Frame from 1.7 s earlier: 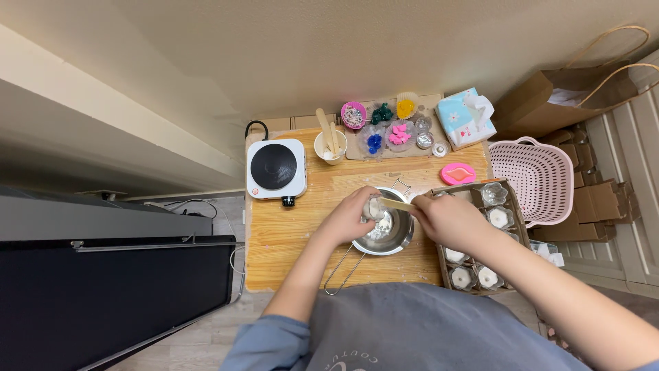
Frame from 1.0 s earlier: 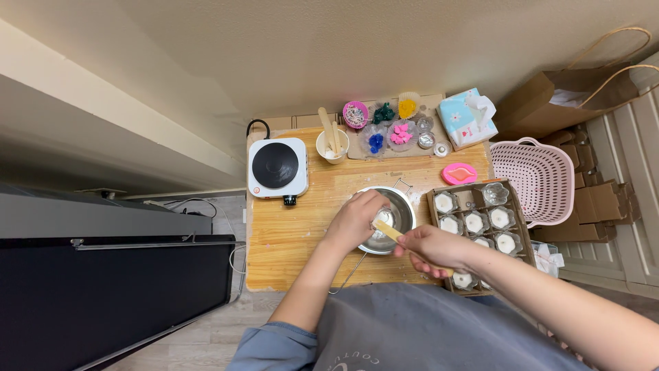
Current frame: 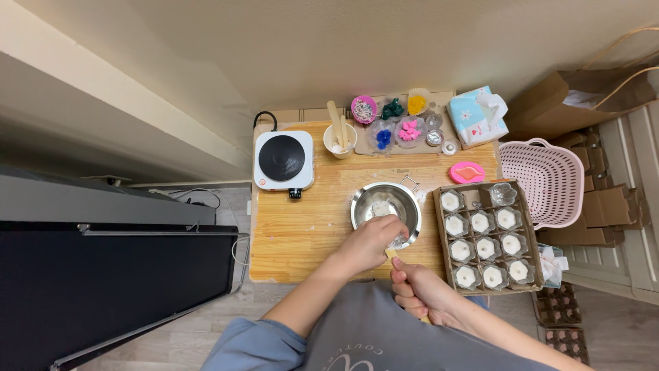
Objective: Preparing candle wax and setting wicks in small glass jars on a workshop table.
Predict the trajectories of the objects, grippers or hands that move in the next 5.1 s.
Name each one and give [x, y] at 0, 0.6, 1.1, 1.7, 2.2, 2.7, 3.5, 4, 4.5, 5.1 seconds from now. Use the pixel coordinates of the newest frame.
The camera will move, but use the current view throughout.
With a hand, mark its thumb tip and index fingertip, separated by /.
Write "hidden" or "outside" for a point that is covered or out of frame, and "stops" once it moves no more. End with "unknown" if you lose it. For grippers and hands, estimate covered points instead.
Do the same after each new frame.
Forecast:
wooden craft stick: [405, 281] [402, 261] [399, 266] [401, 274] [413, 270] [421, 238] [410, 219] [410, 212] [406, 214] [400, 227]
small glass jar: [396, 240] [385, 220] [391, 231] [394, 239] [391, 233] [391, 219] [379, 210] [376, 210] [378, 212] [381, 210]
left hand: [386, 248]/[403, 236] [375, 220]/[391, 209] [386, 236]/[395, 223] [383, 246]/[399, 235] [393, 242]/[397, 225] [394, 223]/[393, 207] [366, 214]/[372, 197] [371, 221]/[374, 198] [380, 220]/[385, 199] [383, 216]/[386, 196]
right hand: [395, 258]/[406, 279] [393, 241]/[383, 259] [396, 254]/[403, 273] [395, 258]/[405, 283] [398, 247]/[409, 268] [396, 222]/[413, 242] [406, 223]/[403, 218] [419, 222]/[422, 218] [422, 227]/[425, 224] [405, 235]/[405, 230]

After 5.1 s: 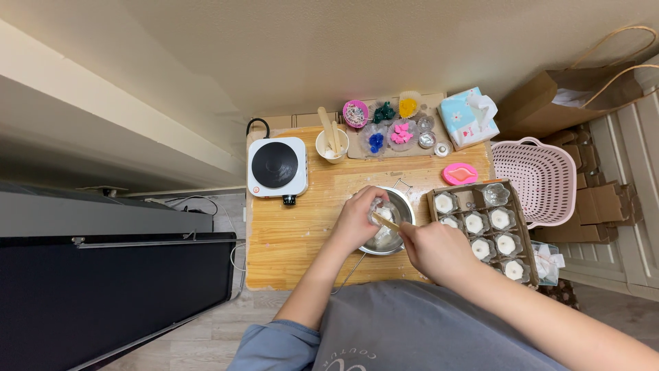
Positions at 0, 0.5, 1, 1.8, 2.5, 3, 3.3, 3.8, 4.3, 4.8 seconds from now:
wooden craft stick: [398, 229] [390, 227] [394, 225] [404, 223] [413, 220] [408, 220] [412, 222] [422, 220] [488, 226] [492, 238]
small glass jar: [379, 212] [373, 209] [374, 206] [346, 202] [359, 201] [357, 202] [357, 202] [384, 206] [464, 197] [470, 202]
left hand: [381, 218]/[383, 198] [377, 215]/[376, 195] [382, 212]/[378, 193] [366, 215]/[350, 193] [377, 218]/[371, 190] [377, 217]/[368, 191] [377, 215]/[367, 191] [394, 221]/[389, 191] [455, 213]/[460, 184] [451, 217]/[465, 192]
right hand: [403, 237]/[404, 231] [394, 232]/[393, 234] [401, 231]/[394, 232] [413, 232]/[411, 224] [425, 233]/[432, 234] [418, 230]/[424, 233] [419, 232]/[431, 235] [431, 230]/[434, 236] [495, 245]/[481, 249] [497, 257]/[482, 259]

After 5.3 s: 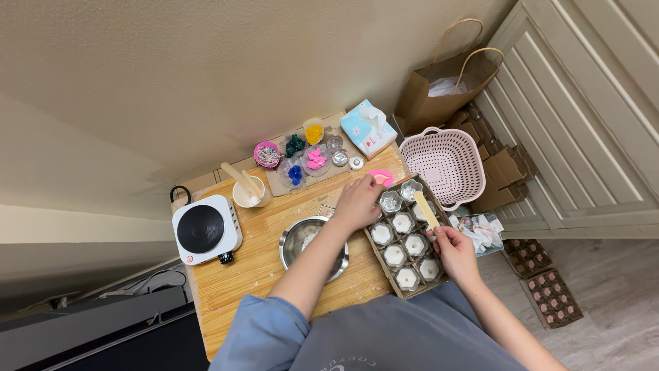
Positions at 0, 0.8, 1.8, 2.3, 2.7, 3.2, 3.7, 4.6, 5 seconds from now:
wooden craft stick: [427, 212] [426, 212] [345, 210] [330, 228] [333, 247] [342, 252] [339, 272] [346, 268] [343, 264]
small glass jar: [372, 211] [373, 211] [325, 224] [303, 243] [308, 252] [314, 259] [313, 257] [321, 259] [318, 255]
left hand: [375, 209]/[381, 189] [370, 212]/[373, 208] [343, 230]/[325, 213] [321, 248]/[305, 233] [318, 255]/[307, 238] [316, 261]/[313, 244] [309, 265]/[310, 247] [317, 266]/[321, 249] [316, 262]/[318, 247]
right hand: [437, 230]/[427, 235] [436, 229]/[425, 235] [363, 223]/[356, 235] [349, 238]/[355, 231] [351, 252]/[365, 247] [353, 254]/[369, 269] [350, 273]/[361, 285] [345, 267]/[362, 284] [340, 262]/[358, 280]

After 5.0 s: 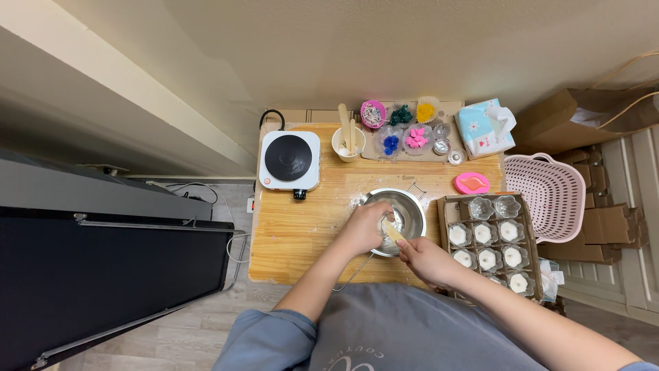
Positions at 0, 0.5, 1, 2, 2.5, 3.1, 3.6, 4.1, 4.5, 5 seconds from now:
wooden craft stick: [402, 242] [409, 227] [413, 224] [411, 236] [421, 225] [401, 244] [409, 259] [410, 252] [414, 252] [406, 228]
small glass jar: [387, 223] [389, 218] [391, 218] [383, 204] [384, 206] [389, 221] [390, 227] [389, 224] [389, 223] [387, 217]
left hand: [381, 228]/[391, 215] [378, 220]/[388, 211] [385, 215]/[391, 210] [396, 221]/[388, 192] [390, 219]/[390, 192] [381, 222]/[395, 210] [378, 230]/[394, 215] [378, 227]/[393, 212] [377, 224]/[393, 211] [381, 221]/[393, 204]
right hand: [399, 239]/[409, 263] [405, 229]/[418, 238] [409, 228]/[427, 231] [415, 242]/[426, 247] [432, 236]/[427, 252] [409, 248]/[403, 263] [402, 245]/[413, 264] [398, 238]/[409, 256] [395, 233]/[407, 252] [411, 229]/[425, 248]

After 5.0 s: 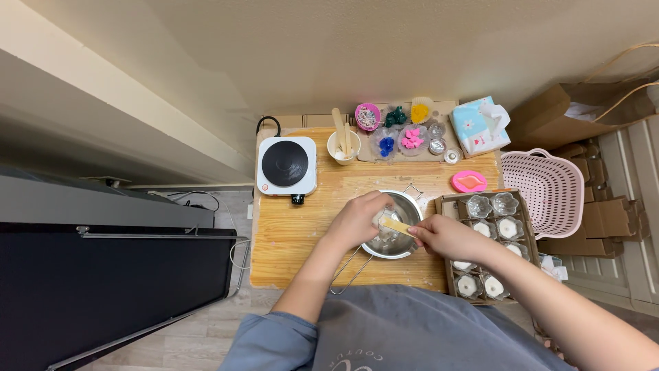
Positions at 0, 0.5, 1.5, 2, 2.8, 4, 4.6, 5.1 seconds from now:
left hand: [379, 223]/[390, 205] [379, 221]/[388, 205] [385, 221]/[385, 198] [380, 226]/[388, 211] [379, 229]/[390, 221] [369, 219]/[382, 206] [372, 226]/[382, 208] [371, 230]/[384, 217]
right hand: [409, 230]/[424, 248] [406, 229]/[422, 246] [414, 224]/[425, 232] [410, 235]/[419, 240] [406, 236]/[419, 231] [434, 229]/[429, 219] [423, 226]/[420, 220] [421, 228]/[418, 222]

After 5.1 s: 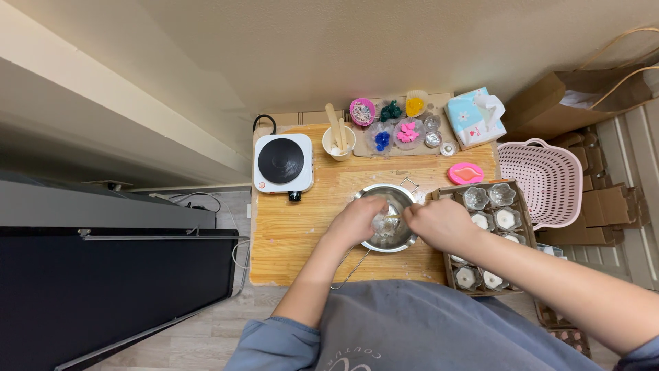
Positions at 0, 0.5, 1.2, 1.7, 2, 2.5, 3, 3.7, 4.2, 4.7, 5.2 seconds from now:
wooden craft stick: [398, 216] [397, 215] [418, 213] [404, 224] [402, 230] [399, 224] [399, 211] [397, 219] [398, 219] [397, 214] [400, 214]
small glass jar: [383, 222] [379, 218] [375, 210] [380, 214] [385, 222] [384, 220] [376, 209] [382, 218] [386, 221] [387, 217] [382, 211]
left hand: [371, 223]/[384, 210] [367, 224]/[379, 208] [381, 226]/[381, 197] [384, 226]/[387, 204] [382, 230]/[388, 213] [393, 230]/[390, 211] [380, 224]/[382, 202] [383, 226]/[384, 208] [379, 225]/[382, 216] [376, 214]/[382, 209] [372, 205]/[377, 200]
right hand: [420, 221]/[418, 214] [417, 218]/[412, 210] [429, 217]/[435, 217] [426, 236]/[423, 232] [413, 239]/[416, 233] [410, 232]/[413, 226] [410, 215]/[423, 213] [408, 227]/[419, 220] [419, 222]/[417, 214] [406, 217]/[415, 209] [421, 212]/[420, 205]

